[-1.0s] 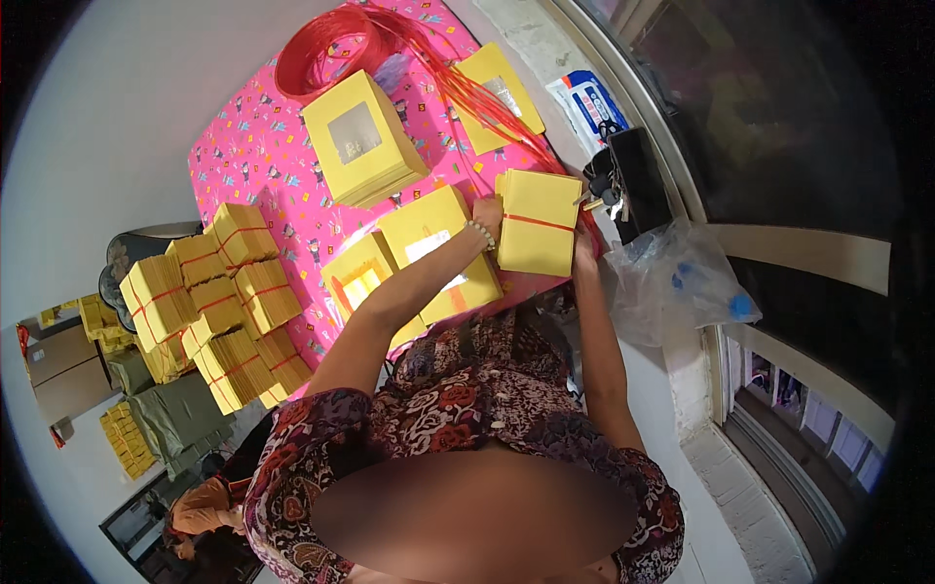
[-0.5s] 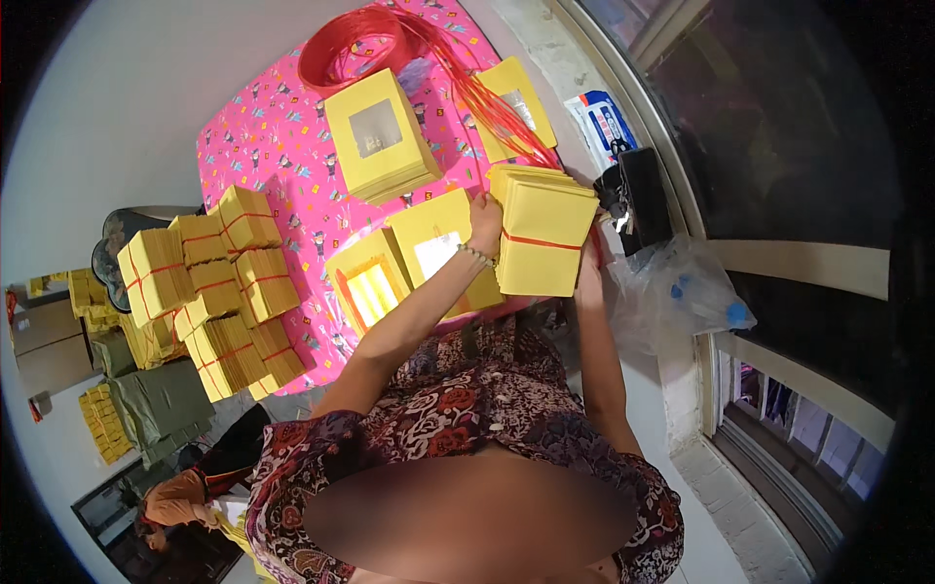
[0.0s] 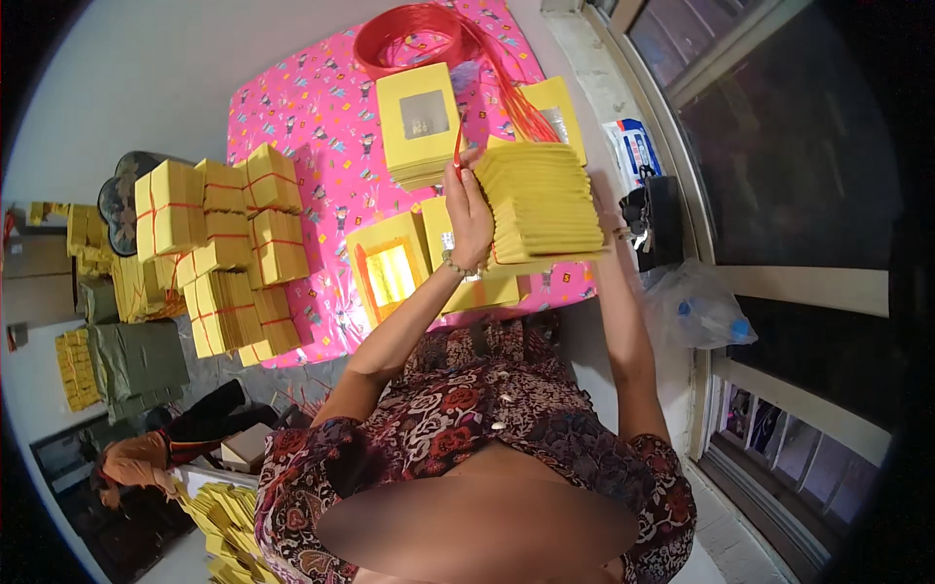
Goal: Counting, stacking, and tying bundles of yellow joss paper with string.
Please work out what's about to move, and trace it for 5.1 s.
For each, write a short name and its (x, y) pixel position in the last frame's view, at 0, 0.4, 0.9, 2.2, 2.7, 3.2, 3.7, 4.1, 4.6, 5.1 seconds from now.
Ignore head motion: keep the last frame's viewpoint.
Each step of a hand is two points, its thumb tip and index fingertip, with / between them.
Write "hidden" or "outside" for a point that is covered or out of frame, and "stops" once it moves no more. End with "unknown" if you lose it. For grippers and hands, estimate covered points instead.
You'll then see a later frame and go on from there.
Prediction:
bundle of yellow joss paper: (538, 204) (475, 199) (464, 227) (464, 225) (465, 227) (470, 232) (465, 230) (463, 226) (457, 232) (455, 233)
length of red plastic string: (459, 150) (473, 184) (457, 200) (477, 196) (479, 203) (478, 212) (471, 224) (461, 227) (455, 232) (450, 236)
left hand: (466, 172)/(472, 158) (460, 227)/(466, 209) (445, 243)/(449, 229) (465, 212)/(471, 208) (466, 219)/(471, 213) (463, 244)/(469, 231) (455, 243)/(461, 234) (452, 238)/(459, 231) (397, 182)/(407, 188) (410, 203)/(419, 208)
right hand: (550, 155)/(539, 154) (496, 147)/(493, 153) (472, 191)/(472, 191) (470, 190)/(487, 200) (482, 181)/(491, 178) (493, 181)/(500, 180) (520, 214)/(526, 219) (517, 254)/(511, 261) (503, 254)/(501, 256) (521, 238)/(516, 241)

